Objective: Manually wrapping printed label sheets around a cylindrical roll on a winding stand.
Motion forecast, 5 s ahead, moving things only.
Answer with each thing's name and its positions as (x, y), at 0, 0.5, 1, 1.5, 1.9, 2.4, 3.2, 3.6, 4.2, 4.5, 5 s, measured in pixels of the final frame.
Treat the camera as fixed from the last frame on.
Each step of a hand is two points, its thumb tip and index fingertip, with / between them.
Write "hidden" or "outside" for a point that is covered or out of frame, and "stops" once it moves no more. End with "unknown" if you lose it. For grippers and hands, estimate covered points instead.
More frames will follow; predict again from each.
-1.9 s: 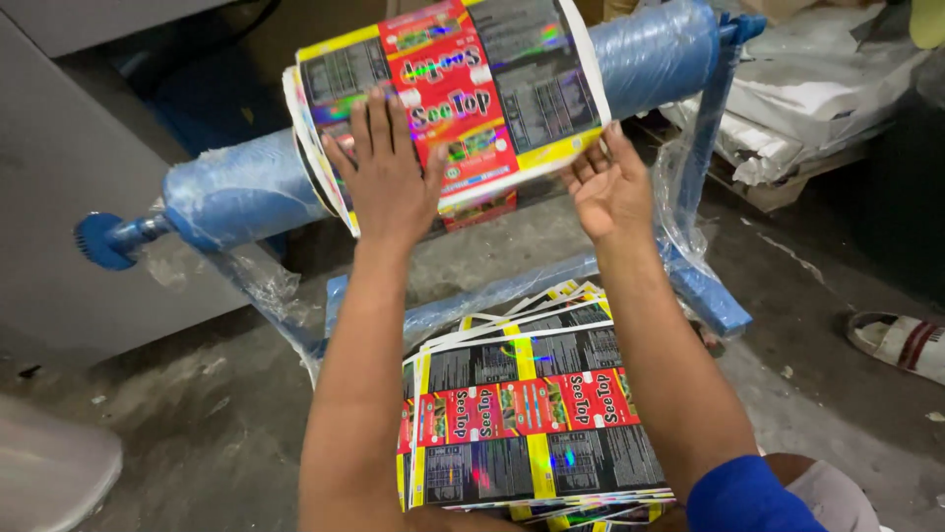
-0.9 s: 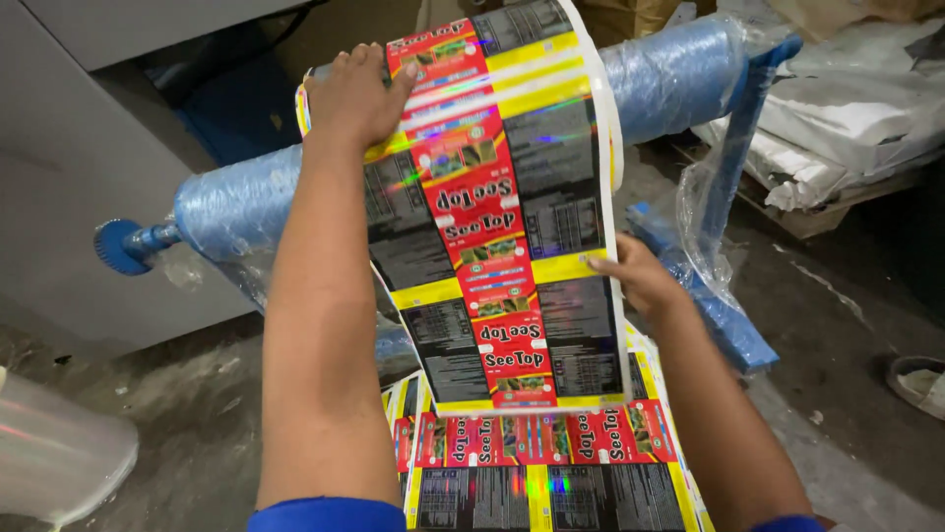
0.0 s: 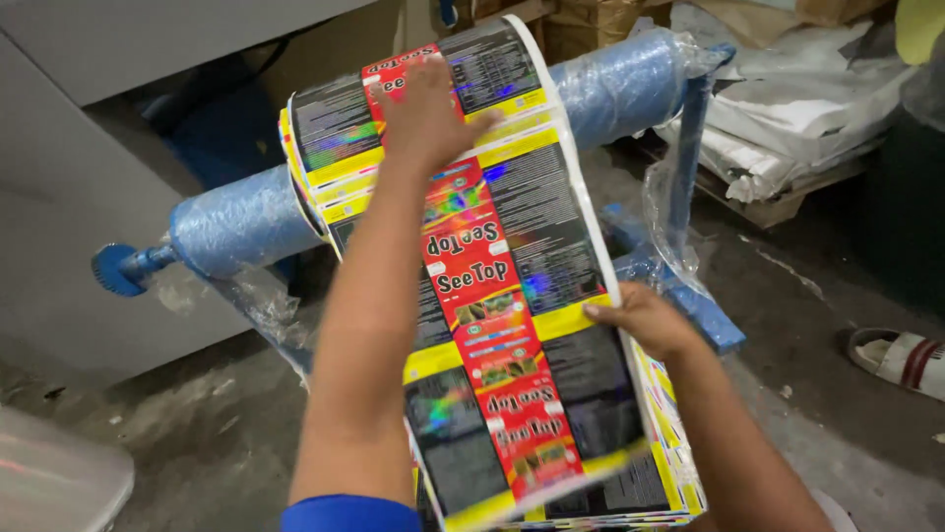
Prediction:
printed SeeTop label sheet: (495, 340) (481, 307) (529, 379) (490, 414) stops
printed SeeTop label sheet: (411, 81) (435, 68) (402, 76) (380, 78) (391, 96) (399, 133) (455, 269) (462, 318) (493, 339) (497, 325) (476, 359)
printed SeeTop label sheet: hidden hidden hidden hidden hidden hidden hidden (398, 73) (410, 92) (408, 95) (403, 95)
left hand: (495, 115)/(432, 62) (540, 118)/(473, 51) (455, 87)/(410, 69) (389, 111)/(339, 78) (408, 150)/(354, 108) (420, 230)/(379, 192) (372, 98)/(339, 70) (372, 98)/(342, 73) (501, 114)/(438, 55) (555, 123)/(490, 50) (549, 120)/(484, 49)
right hand: (588, 311)/(582, 304) (555, 301)/(550, 298) (584, 327)/(570, 311) (499, 323)/(487, 303) (578, 171)/(580, 149) (561, 199)/(560, 196) (565, 291)/(552, 269) (578, 268)/(568, 261) (584, 308)/(576, 305) (575, 310)/(568, 310) (554, 358)/(555, 361)

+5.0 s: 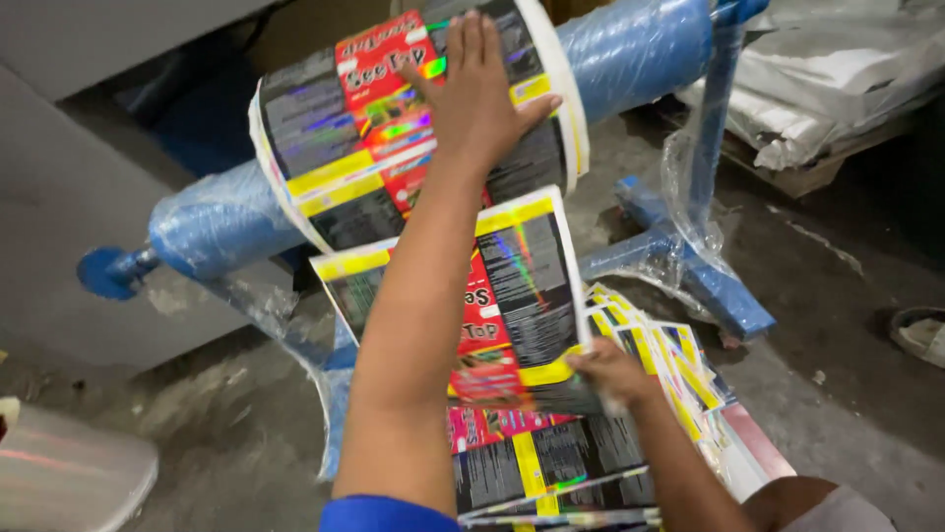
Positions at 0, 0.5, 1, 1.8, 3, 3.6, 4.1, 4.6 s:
printed SeeTop label sheet: (481, 362) (528, 403) (517, 433) (517, 433) (517, 433) (517, 433) (517, 433) hidden
printed SeeTop label sheet: (387, 77) (356, 86) (328, 104) (420, 213) (490, 350) (490, 305) (506, 383) (521, 412)
left hand: (554, 99)/(478, 18) (364, 95)/(306, 63) (378, 113)/(315, 77) (372, 123)/(329, 88) (372, 74)/(330, 72) (544, 82)/(468, 17) (527, 77)/(461, 20) (354, 77)/(313, 52)
right hand: (566, 353)/(567, 355) (519, 337)/(508, 318) (588, 170)/(581, 145) (591, 336)/(585, 334) (660, 305)/(641, 292) (583, 304)/(571, 300) (594, 345)/(587, 334) (508, 320)/(502, 306)

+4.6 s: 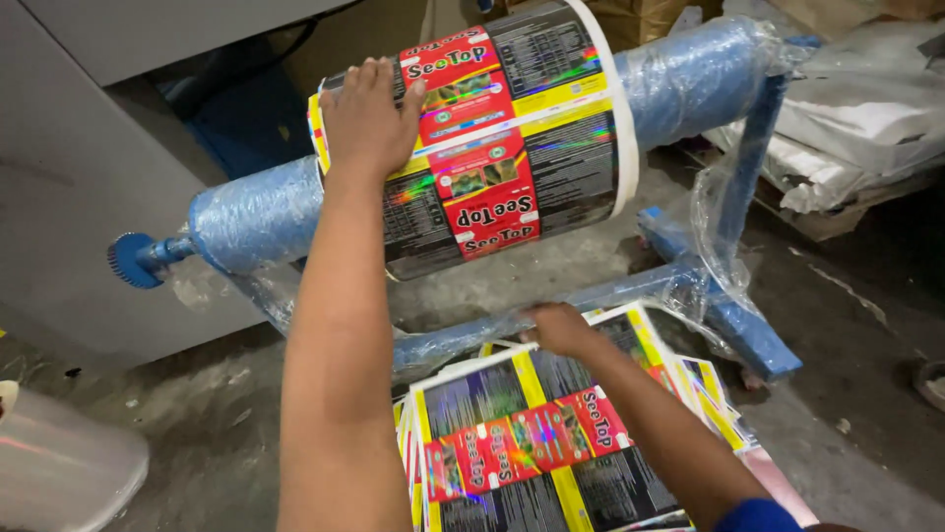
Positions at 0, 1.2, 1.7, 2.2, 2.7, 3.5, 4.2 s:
roll of printed labels on blue spindle: (475, 142) (475, 164) (462, 156) (469, 145) (474, 146) (473, 154) (461, 136)
printed SeeTop label sheet: (549, 436) (552, 461) stops
printed SeeTop label sheet: (450, 66) (463, 142) (469, 191) (506, 286) (533, 350) (522, 329) (494, 372)
left hand: (419, 86)/(380, 59) (459, 228)/(423, 182) (418, 176)/(375, 131) (410, 96)/(379, 67) (419, 95)/(386, 65) (602, 101)/(537, 35) (594, 118)/(539, 45)
right hand: (535, 340)/(529, 326) (641, 177)/(619, 161) (626, 292)/(623, 294) (649, 328)/(623, 288) (676, 326)/(656, 304) (623, 351)/(611, 343) (587, 394)/(578, 392)

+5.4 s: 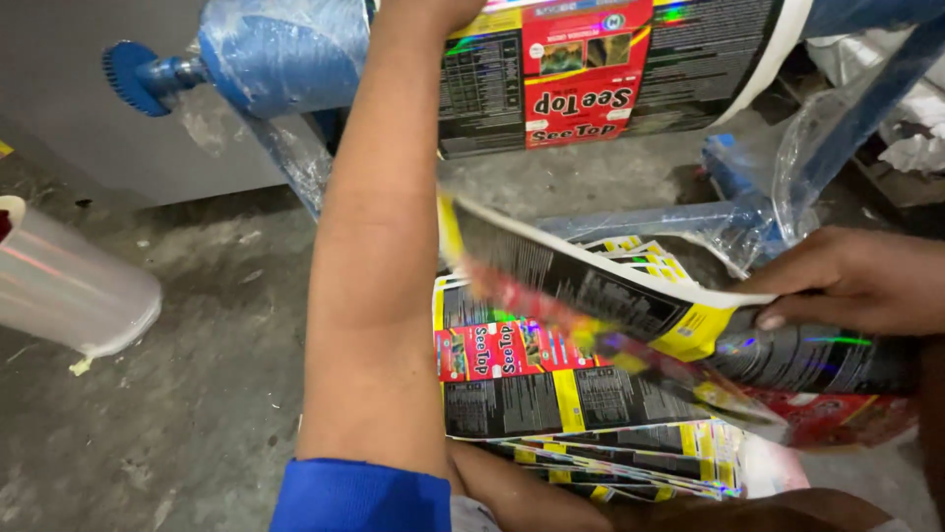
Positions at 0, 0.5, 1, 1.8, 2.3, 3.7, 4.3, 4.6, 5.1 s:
roll of printed labels on blue spindle: hidden hidden (565, 7) (558, 2) outside outside outside outside outside
printed SeeTop label sheet: (672, 347) (594, 320) (561, 376) stops
printed SeeTop label sheet: hidden hidden outside outside (568, 165) (621, 273) (592, 271) (581, 254) (534, 314)
right hand: (766, 329)/(723, 315) (614, 237)/(606, 222) (600, 161)/(603, 132) (646, 209)/(641, 207) (744, 266)/(688, 224) (719, 295)/(696, 268) (699, 304)/(673, 291) (677, 291)/(659, 284) (628, 337)/(628, 334)

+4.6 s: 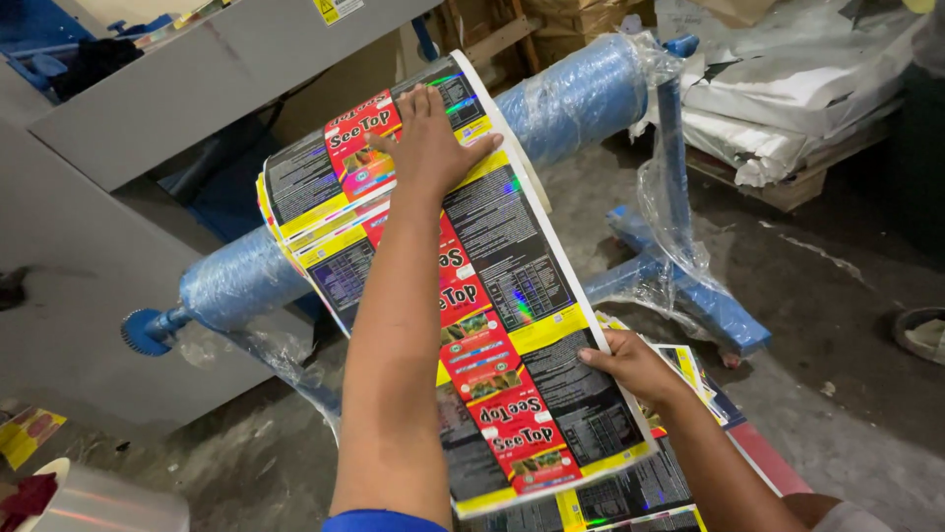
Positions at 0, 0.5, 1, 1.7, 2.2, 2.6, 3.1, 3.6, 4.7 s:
roll of printed labels on blue spindle: (399, 185) (400, 181) (398, 190) (404, 201) (398, 205) (403, 192) (399, 191) (414, 191) (401, 195)
printed SeeTop label sheet: (480, 355) (496, 416) (509, 451) (413, 516) (413, 516) (413, 516) (413, 516) hidden hidden
printed SeeTop label sheet: (365, 133) (315, 153) (322, 156) (234, 234) (328, 240) (412, 289) (423, 327) (404, 395) (489, 381)
left hand: (498, 143)/(426, 87) (499, 139)/(430, 84) (328, 169)/(293, 150) (360, 212)/(313, 181) (373, 221)/(322, 192) (347, 157)/(311, 138) (350, 154)/(323, 154) (359, 159)/(339, 153) (509, 163)/(439, 95)
right hand: (579, 355)/(568, 355) (588, 408)/(591, 406) (520, 374)/(506, 360) (536, 179)/(520, 161) (553, 280)/(547, 284) (613, 356)/(574, 331) (559, 311)/(552, 303) (626, 330)/(602, 307) (592, 374)/(580, 367)

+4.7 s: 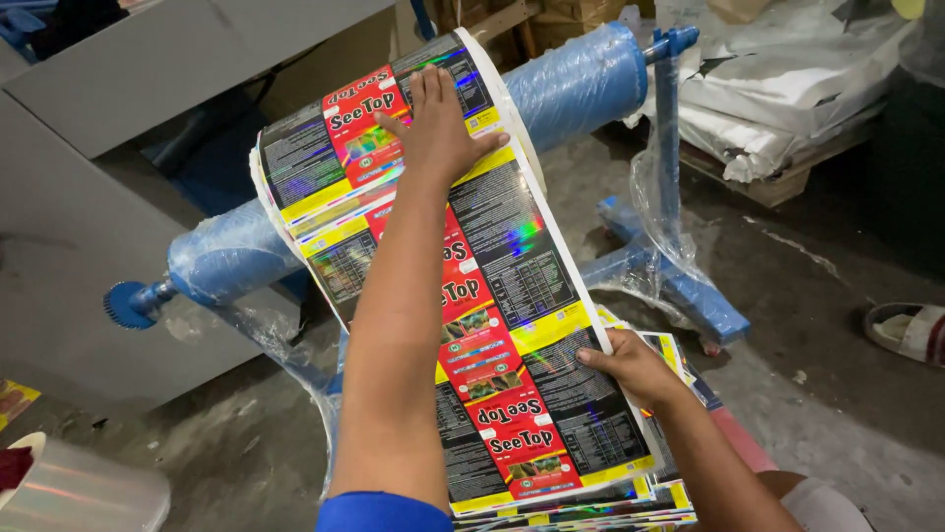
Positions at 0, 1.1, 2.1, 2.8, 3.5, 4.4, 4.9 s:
printed SeeTop label sheet: (480, 358) (523, 426) (388, 468) (388, 468) (388, 468) hidden hidden
printed SeeTop label sheet: (365, 115) (378, 114) (383, 136) (412, 200) (452, 290) (475, 329) (473, 348)
left hand: (506, 141)/(437, 68) (369, 137)/(317, 109) (345, 184)/(317, 162) (357, 171)/(320, 137) (351, 132)/(316, 108) (389, 128)/(357, 114) (492, 114)/(429, 60)
right hand: (580, 356)/(569, 349) (589, 346)/(582, 331) (527, 174)/(501, 179) (540, 333)/(537, 343) (557, 310)/(548, 306) (610, 348)/(594, 345) (585, 360)/(568, 360)

